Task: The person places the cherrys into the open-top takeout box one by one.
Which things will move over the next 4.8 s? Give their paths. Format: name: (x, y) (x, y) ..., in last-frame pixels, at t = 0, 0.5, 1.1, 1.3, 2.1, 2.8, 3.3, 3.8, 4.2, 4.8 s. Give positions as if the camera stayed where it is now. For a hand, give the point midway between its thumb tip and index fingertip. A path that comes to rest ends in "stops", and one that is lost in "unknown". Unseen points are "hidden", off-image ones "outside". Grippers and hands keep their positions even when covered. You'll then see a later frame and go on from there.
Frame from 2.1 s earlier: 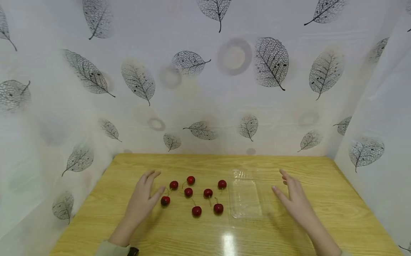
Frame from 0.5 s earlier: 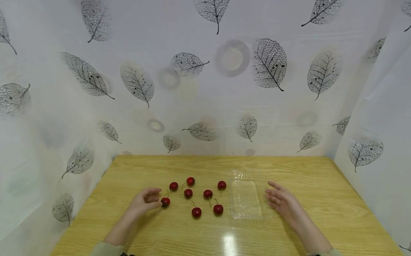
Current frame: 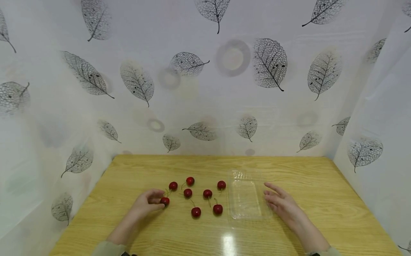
red cherry: (164, 201) (165, 201) (164, 201) (164, 200) (165, 188) (179, 184) (190, 187) (199, 187) (208, 186) (226, 188)
left hand: (164, 200) (165, 202) (166, 201) (165, 201) (167, 188) (180, 185) (191, 188) (200, 187) (209, 186) (228, 190)

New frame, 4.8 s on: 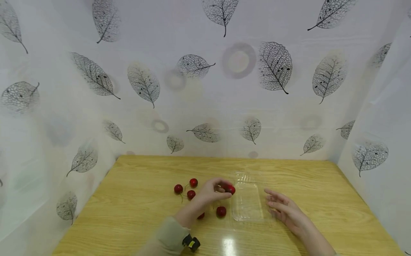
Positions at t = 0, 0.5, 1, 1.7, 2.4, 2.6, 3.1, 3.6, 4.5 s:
red cherry: (230, 190) (242, 195) (245, 201) (245, 205) (240, 202) stops
left hand: (232, 192) (244, 196) (247, 204) (247, 208) (246, 204) (246, 203) (237, 195) (224, 188) (195, 180)

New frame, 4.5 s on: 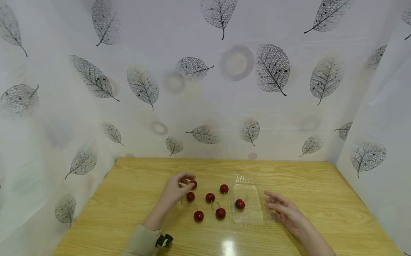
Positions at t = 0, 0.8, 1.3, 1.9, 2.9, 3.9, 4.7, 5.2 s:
red cherry: (177, 191) (177, 191) (177, 191) (177, 191) (177, 190) (183, 184) (201, 184) (215, 188)
left hand: (194, 181) (178, 179) (175, 183) (177, 187) (178, 190) (184, 184) (202, 185) (216, 189)

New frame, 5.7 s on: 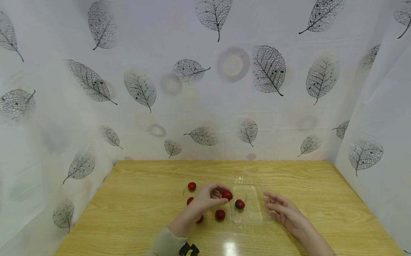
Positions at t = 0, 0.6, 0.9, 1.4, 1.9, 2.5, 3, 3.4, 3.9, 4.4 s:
red cherry: (227, 196) (243, 203) (247, 203) (248, 207) (249, 209) (250, 213) (253, 215) stops
left hand: (229, 196) (244, 203) (248, 205) (250, 210) (250, 211) (249, 214) (250, 214) (250, 211) (246, 205) (234, 198)

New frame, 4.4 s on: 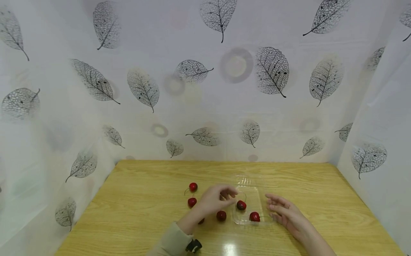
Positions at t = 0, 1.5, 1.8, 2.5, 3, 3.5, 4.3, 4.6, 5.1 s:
left hand: (236, 199) (198, 183) (194, 183) (193, 183) (195, 185) (195, 187) (195, 186) stops

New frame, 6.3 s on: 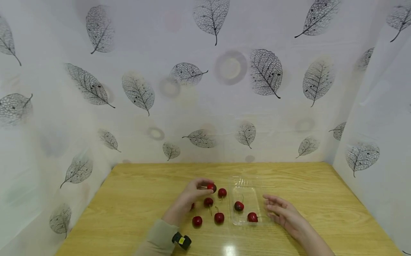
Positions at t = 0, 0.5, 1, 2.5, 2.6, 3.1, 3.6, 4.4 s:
red cherry: (212, 188) (221, 190) (229, 190) (247, 204) (247, 204) (247, 208) stops
left hand: (213, 188) (222, 190) (231, 190) (250, 206) (250, 208) (249, 212) (250, 212) (246, 202)

